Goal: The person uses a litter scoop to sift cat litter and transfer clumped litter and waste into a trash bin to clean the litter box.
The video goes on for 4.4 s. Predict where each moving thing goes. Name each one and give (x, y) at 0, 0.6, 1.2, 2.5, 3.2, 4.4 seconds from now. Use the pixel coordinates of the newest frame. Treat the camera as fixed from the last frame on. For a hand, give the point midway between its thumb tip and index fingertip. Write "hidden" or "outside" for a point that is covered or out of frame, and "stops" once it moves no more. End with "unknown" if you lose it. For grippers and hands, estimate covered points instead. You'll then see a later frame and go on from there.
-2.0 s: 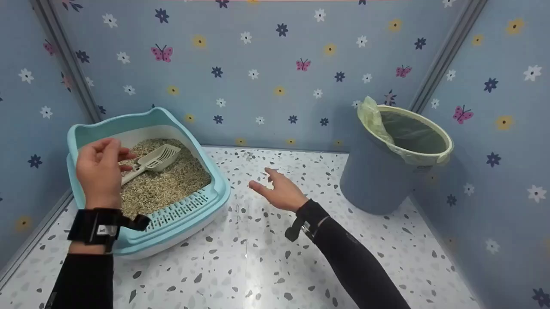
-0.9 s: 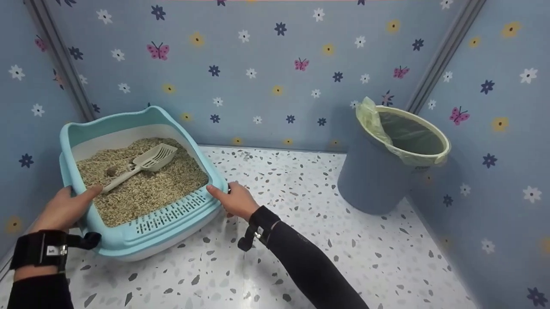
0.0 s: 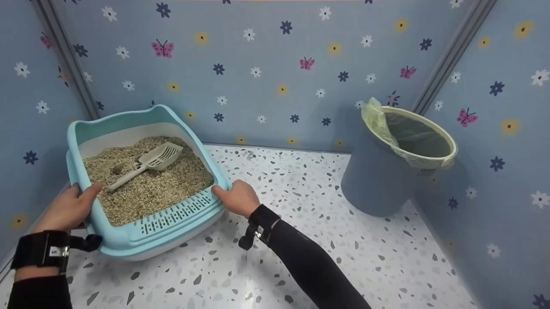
light blue litter box: (147, 183) (179, 185) (208, 186) (222, 188) (232, 191) (237, 195)
right hand: (216, 189) (240, 199) (261, 207) (268, 189) (279, 198) (282, 190)

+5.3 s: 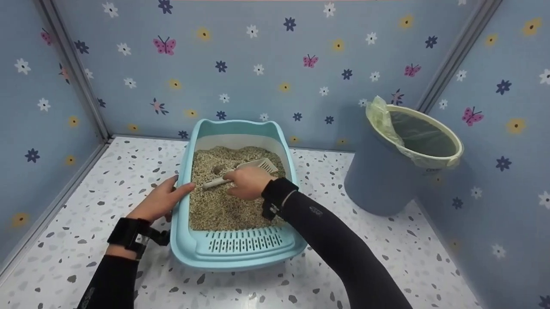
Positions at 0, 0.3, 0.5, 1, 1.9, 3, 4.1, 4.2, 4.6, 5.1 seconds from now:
beige slotted litter scoop: (249, 168) (246, 168) (246, 169) (249, 167) (249, 167) (268, 182) hidden hidden (285, 189) (268, 192)
right hand: (221, 181) (218, 181) (217, 182) (217, 187) (249, 179) (282, 165) (258, 163) (262, 162) (278, 165) (269, 171)

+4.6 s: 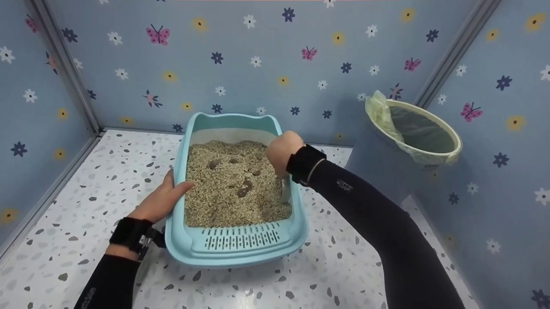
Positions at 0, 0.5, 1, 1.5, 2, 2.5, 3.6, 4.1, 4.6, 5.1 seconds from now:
beige slotted litter scoop: (285, 187) (269, 190) (254, 189) (237, 188) (228, 189) (222, 191) (220, 191) stops
bunch of brown litter clumps: (245, 187) (245, 187) (229, 185) (216, 186) (213, 186) (213, 190) stops
right hand: (276, 160) (266, 167) (257, 169) (244, 175) (234, 179) (228, 187) stops

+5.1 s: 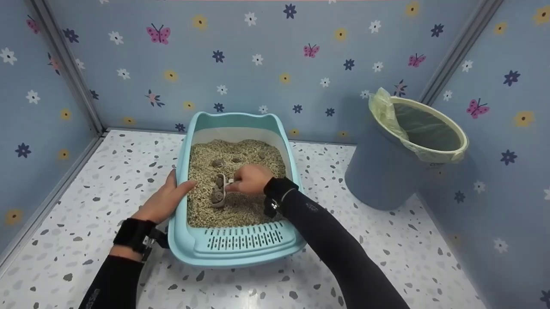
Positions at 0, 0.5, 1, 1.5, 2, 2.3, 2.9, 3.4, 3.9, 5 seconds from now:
beige slotted litter scoop: (219, 189) (217, 188) (213, 185) (211, 181) (215, 175) (219, 173) (225, 165) (231, 162) (238, 159) (266, 161)
bunch of brown litter clumps: (217, 191) (217, 188) (216, 185) (217, 180) (220, 173) (225, 172) (234, 163) (240, 161) (245, 158) (276, 160)
right hand: (230, 184) (230, 182) (230, 179) (230, 177) (233, 174) (236, 173) (246, 167) (249, 166) (255, 164) (286, 165)

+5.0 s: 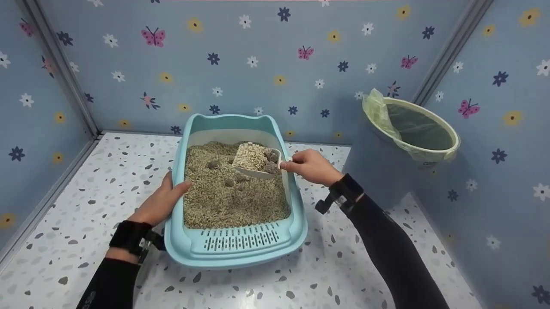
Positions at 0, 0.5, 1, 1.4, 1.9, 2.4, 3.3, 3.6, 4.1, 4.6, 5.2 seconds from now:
beige slotted litter scoop: (261, 162) (264, 169) (246, 171) (264, 172) (249, 173) (246, 177) (269, 173) (234, 183) (270, 176) (239, 175) (246, 177)
bunch of brown litter clumps: (272, 161) (273, 168) (253, 170) (271, 171) (257, 173) (253, 177) (275, 174) (241, 182) (277, 176) (246, 175) (253, 176)
right hand: (282, 166) (282, 171) (270, 170) (283, 173) (271, 174) (271, 175) (290, 174) (264, 177) (289, 176) (266, 173) (274, 174)

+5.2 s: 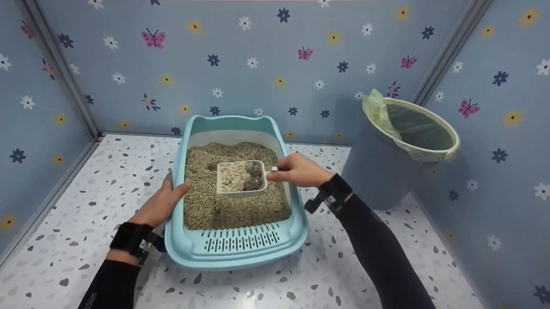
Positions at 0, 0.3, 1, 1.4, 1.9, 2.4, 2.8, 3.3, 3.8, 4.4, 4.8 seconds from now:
beige slotted litter scoop: (246, 178) (264, 179) (259, 177) (241, 180) (261, 177) (272, 175) (255, 179) (240, 183) (240, 184) (249, 183) (255, 182)
bunch of brown litter clumps: (253, 177) (271, 179) (264, 178) (248, 180) (268, 179) (279, 177) (258, 181) (245, 185) (244, 187) (253, 185) (258, 185)
right hand: (274, 175) (285, 177) (281, 176) (271, 175) (285, 177) (290, 175) (278, 177) (268, 178) (269, 180) unknown

